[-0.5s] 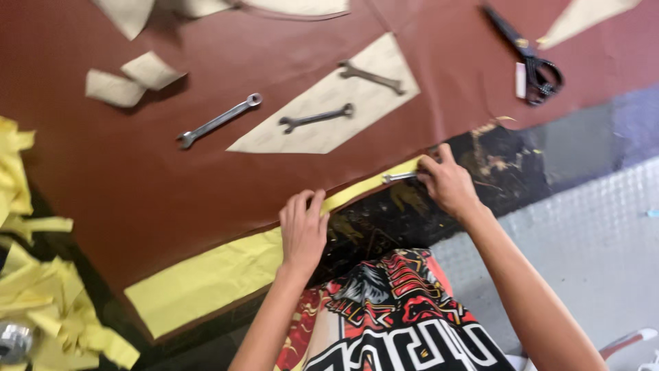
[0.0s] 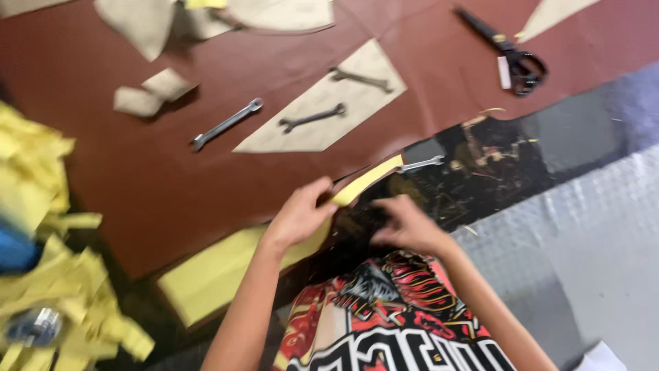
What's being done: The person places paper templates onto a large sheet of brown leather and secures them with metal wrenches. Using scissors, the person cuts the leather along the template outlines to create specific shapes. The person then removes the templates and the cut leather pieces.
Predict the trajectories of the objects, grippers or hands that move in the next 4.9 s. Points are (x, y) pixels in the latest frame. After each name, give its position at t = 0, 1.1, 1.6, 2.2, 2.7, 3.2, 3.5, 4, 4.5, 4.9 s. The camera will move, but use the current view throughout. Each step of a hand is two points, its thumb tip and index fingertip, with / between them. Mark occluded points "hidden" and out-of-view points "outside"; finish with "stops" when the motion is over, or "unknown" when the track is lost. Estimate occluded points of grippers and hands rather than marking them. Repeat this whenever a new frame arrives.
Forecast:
long yellow paper template: (239, 263) (317, 172) (242, 200) (257, 161) stops
long brown leather cutout: (252, 293) (347, 158) (310, 164) (325, 138) (348, 127) stops
white tailor's chalk: (504, 72) (504, 72) (504, 72) (509, 64) (448, 109) (355, 190) (345, 199) (354, 189) (370, 185) (394, 199)
left hand: (334, 203)/(330, 192) (337, 215)/(321, 185) (262, 230)/(239, 206) (371, 209)/(351, 172) (383, 219)/(368, 180) (379, 215)/(373, 171) stops
right hand: (379, 233)/(378, 204) (368, 206)/(374, 192) (359, 199)/(364, 190) (499, 88)/(515, 77) (459, 138)/(463, 131) (388, 203)/(384, 195) (385, 207)/(381, 203) (389, 202)/(387, 197) (398, 197)/(402, 199) (414, 204)/(414, 200)

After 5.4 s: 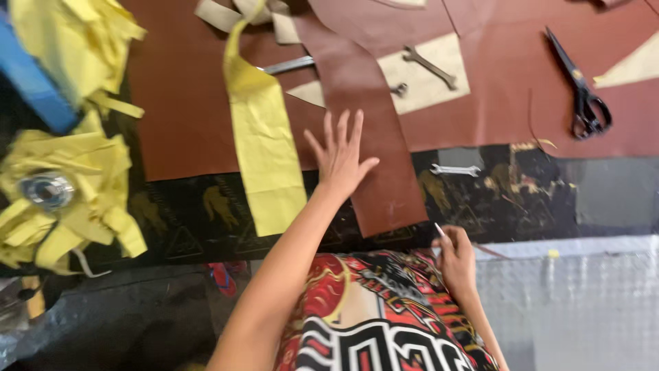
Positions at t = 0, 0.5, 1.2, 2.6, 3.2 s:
long yellow paper template: (264, 134) (264, 134) (251, 139) (292, 221) (325, 212)
long brown leather cutout: (366, 124) (395, 84) outside stops
white tailor's chalk: (440, 230) (441, 231) (415, 218) (324, 138) (341, 267)
left hand: (377, 165)/(361, 116) (407, 94)/(407, 87) (255, 132)/(242, 91) (304, 178)/(305, 159) (308, 171)/(321, 154)
right hand: (446, 236)/(441, 232) (445, 238)/(440, 233) (427, 233)/(417, 227) (347, 204)/(351, 159) (375, 259)/(363, 251)

